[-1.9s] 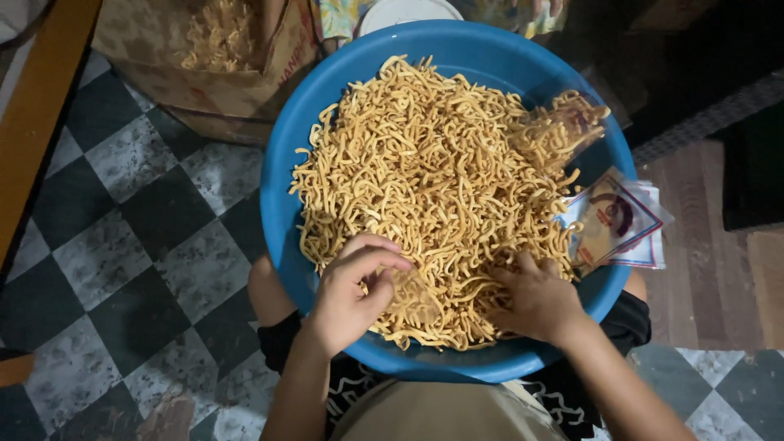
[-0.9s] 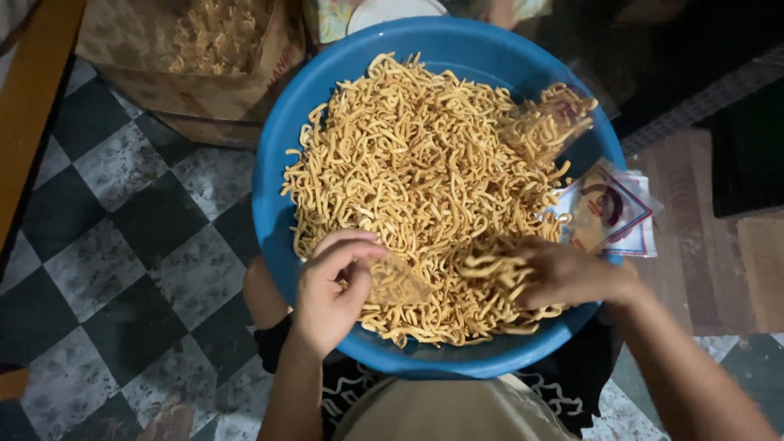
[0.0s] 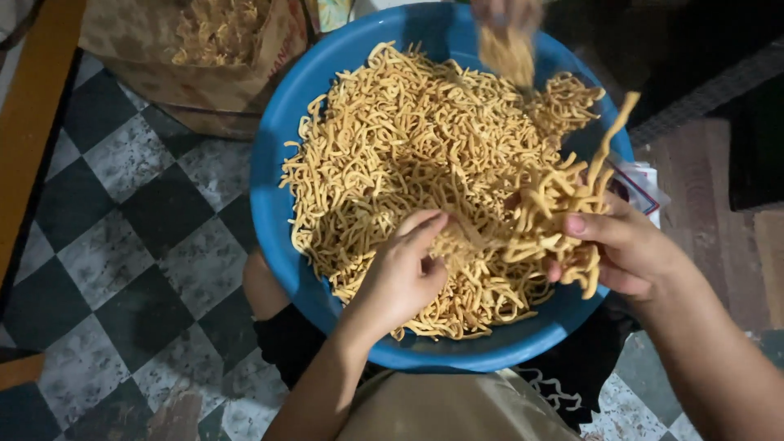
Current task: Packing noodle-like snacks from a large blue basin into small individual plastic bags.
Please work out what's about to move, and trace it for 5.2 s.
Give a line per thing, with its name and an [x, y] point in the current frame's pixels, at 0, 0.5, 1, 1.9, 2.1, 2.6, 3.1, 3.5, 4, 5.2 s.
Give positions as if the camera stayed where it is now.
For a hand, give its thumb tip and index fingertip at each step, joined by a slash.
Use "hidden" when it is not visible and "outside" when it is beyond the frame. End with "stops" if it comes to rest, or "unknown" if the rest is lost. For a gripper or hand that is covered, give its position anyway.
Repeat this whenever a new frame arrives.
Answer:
small clear plastic bag: [458, 243] [466, 246] [469, 245] [453, 254] [452, 255] [452, 254] [450, 250] [429, 257] [428, 258] [420, 253]
handful of noodle snacks: [561, 214] [572, 210] [505, 237] hidden hidden hidden hidden hidden hidden hidden
left hand: [436, 262]/[447, 216] [449, 267]/[449, 222] [455, 270]/[451, 217] [433, 268]/[443, 221] [437, 270]/[446, 222] [441, 274]/[452, 227] [429, 268]/[441, 226] [401, 259]/[421, 218] [412, 274]/[429, 233] [396, 267]/[403, 223]
right hand: [572, 229]/[545, 208] [565, 247]/[550, 205] [526, 256]/[500, 207] [482, 256]/[483, 252] [455, 294]/[475, 261] [445, 283]/[454, 258] [463, 262]/[472, 241] [438, 290]/[455, 230] [465, 289]/[458, 274] [426, 293]/[425, 246]

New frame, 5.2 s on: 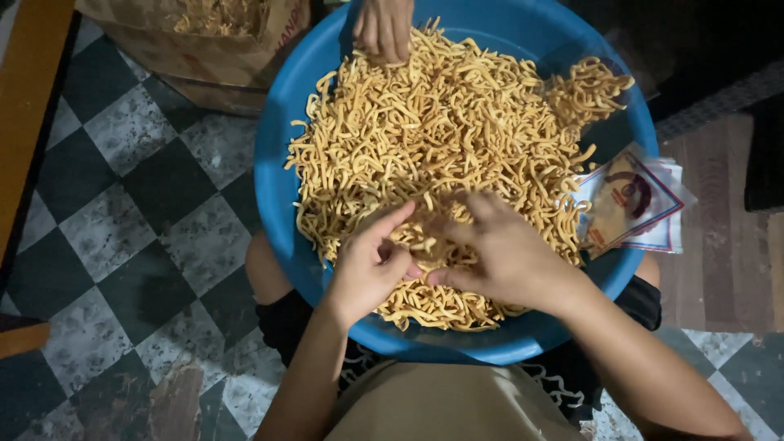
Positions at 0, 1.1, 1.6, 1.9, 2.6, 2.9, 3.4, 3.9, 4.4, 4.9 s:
small clear plastic bag: [428, 239] [426, 247] [428, 241] [438, 204] [571, 95] stops
small clear plastic bag: hidden hidden hidden hidden hidden hidden [604, 198] [496, 283] [476, 289] [342, 224]
left hand: [402, 253]/[411, 207] [402, 257]/[417, 218] [400, 255]/[422, 216] [398, 231]/[396, 179] [398, 232]/[400, 218] [408, 238]/[410, 223] [406, 238]/[411, 227] [482, 280]/[490, 274] [455, 286]/[457, 282] [297, 221]/[310, 203]
right hand: [432, 280]/[433, 232] [433, 222]/[436, 213] [425, 297]/[431, 228] [466, 205]/[468, 200] [651, 153]/[674, 150] [625, 196]/[675, 152] [644, 182]/[640, 170] [519, 279]/[508, 279] [504, 279]/[500, 278] [392, 196]/[413, 148]

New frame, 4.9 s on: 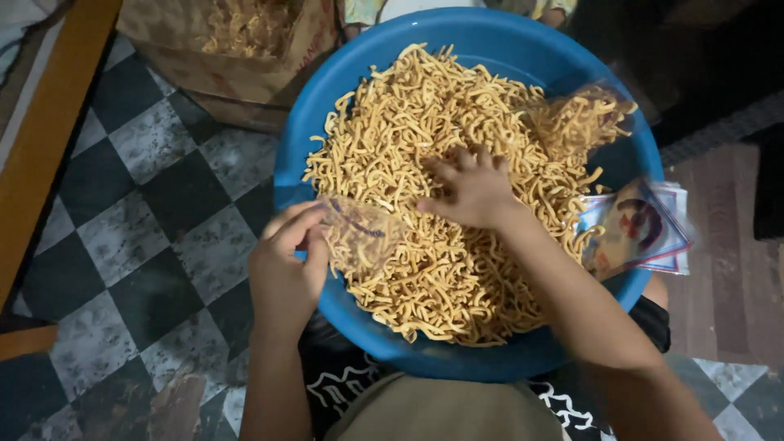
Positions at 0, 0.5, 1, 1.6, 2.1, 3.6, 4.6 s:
small clear plastic bag: [360, 236] [398, 251] [408, 273] [405, 282] [408, 271] [480, 245] [459, 254]
left hand: [317, 233]/[330, 216] [358, 241]/[366, 228] [367, 257]/[382, 246] [370, 262]/[384, 251] [374, 263]/[409, 246] [466, 267]/[467, 227] [440, 260]/[463, 223]
right hand: [407, 209]/[428, 163] [445, 235]/[434, 181] [439, 241]/[437, 190] [450, 229]/[443, 184] [471, 237]/[454, 214] [561, 250]/[542, 209] [459, 311]/[471, 264]

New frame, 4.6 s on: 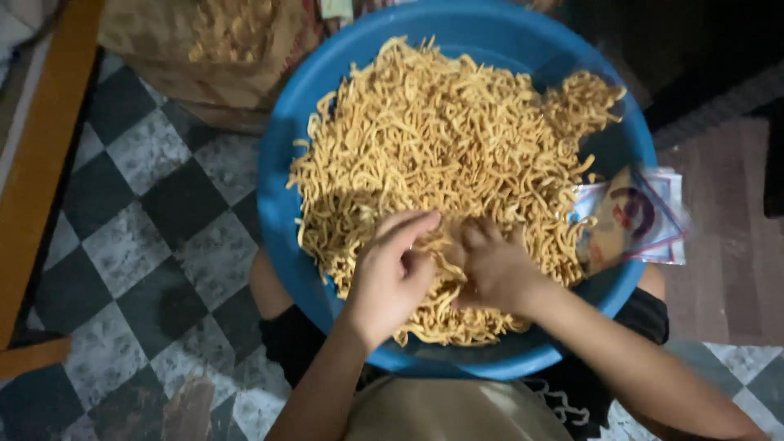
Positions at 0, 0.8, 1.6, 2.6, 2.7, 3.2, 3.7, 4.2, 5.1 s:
small clear plastic bag: [439, 251] [426, 241] [448, 242] [400, 233] [401, 237] [431, 244] [418, 249] [418, 239] [425, 200]
handful of noodle snacks: hidden [485, 253] [532, 243] [499, 291] hidden hidden hidden hidden hidden
left hand: [420, 258]/[440, 219] [400, 259]/[417, 211] [433, 272]/[430, 214] [374, 243]/[385, 202] [377, 254]/[391, 205] [411, 273]/[415, 231] [406, 270]/[416, 217] [403, 257]/[409, 204] [391, 217]/[377, 169]
right hand: [449, 307]/[459, 258] [487, 291]/[484, 262] [541, 265]/[500, 216] [482, 289]/[473, 257] [475, 271]/[478, 248] [446, 265]/[434, 211] [519, 252]/[507, 244] [460, 256]/[414, 231] [462, 201]/[468, 209]

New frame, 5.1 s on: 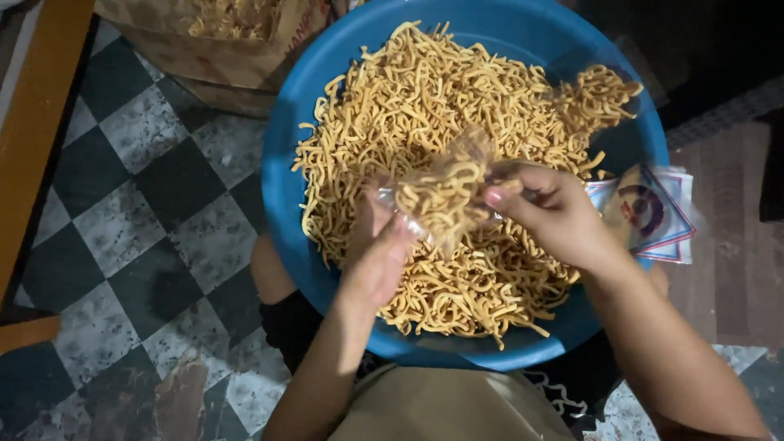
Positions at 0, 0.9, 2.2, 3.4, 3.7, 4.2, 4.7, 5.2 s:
small clear plastic bag: [443, 196] [474, 243] [467, 258] [469, 264] [475, 224] [572, 98] [588, 95] [588, 95]
left hand: [412, 210]/[395, 161] [467, 272]/[470, 210] [457, 276]/[480, 237] [478, 262]/[475, 242] [459, 239]/[453, 218] [440, 239]/[457, 222] [458, 249]/[476, 230] [465, 248]/[478, 232]
right hand: [481, 199]/[485, 207] [548, 274]/[508, 240] [511, 249]/[509, 261] [521, 259]/[514, 276] [502, 228]/[514, 241] [585, 85]/[600, 74] [649, 206]/[665, 195] [669, 192]/[671, 188]

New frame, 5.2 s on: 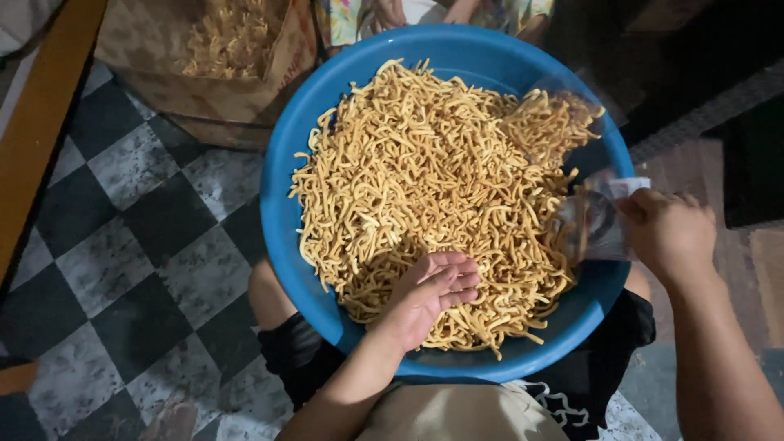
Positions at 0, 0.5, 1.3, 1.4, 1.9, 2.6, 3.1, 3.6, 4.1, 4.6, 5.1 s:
small clear plastic bag: [586, 223] [504, 260] [442, 317] [384, 273] [346, 249] [342, 260] [330, 268] [364, 263] [446, 235] [463, 251] [458, 243]
handful of noodle snacks: hidden hidden hidden hidden hidden hidden [401, 237] [486, 228] [533, 264] [524, 279] [553, 273]
left hand: [450, 275]/[461, 258] [496, 308]/[509, 272] [397, 293]/[405, 296] [348, 262]/[351, 266] [300, 265]/[313, 243] [300, 275]/[309, 251] [272, 277]/[295, 243] [328, 273]/[348, 244] [430, 263]/[425, 212] [446, 278]/[443, 232] [439, 273]/[431, 225]
right hand: [630, 212]/[632, 209] [520, 313]/[517, 299] [489, 324]/[458, 307] [443, 260]/[426, 239] [371, 275]/[379, 211] [371, 266]/[380, 230] [392, 269]/[383, 237] [476, 220]/[459, 213] [514, 211]/[476, 229] [514, 219]/[486, 254] [533, 187]/[486, 218]

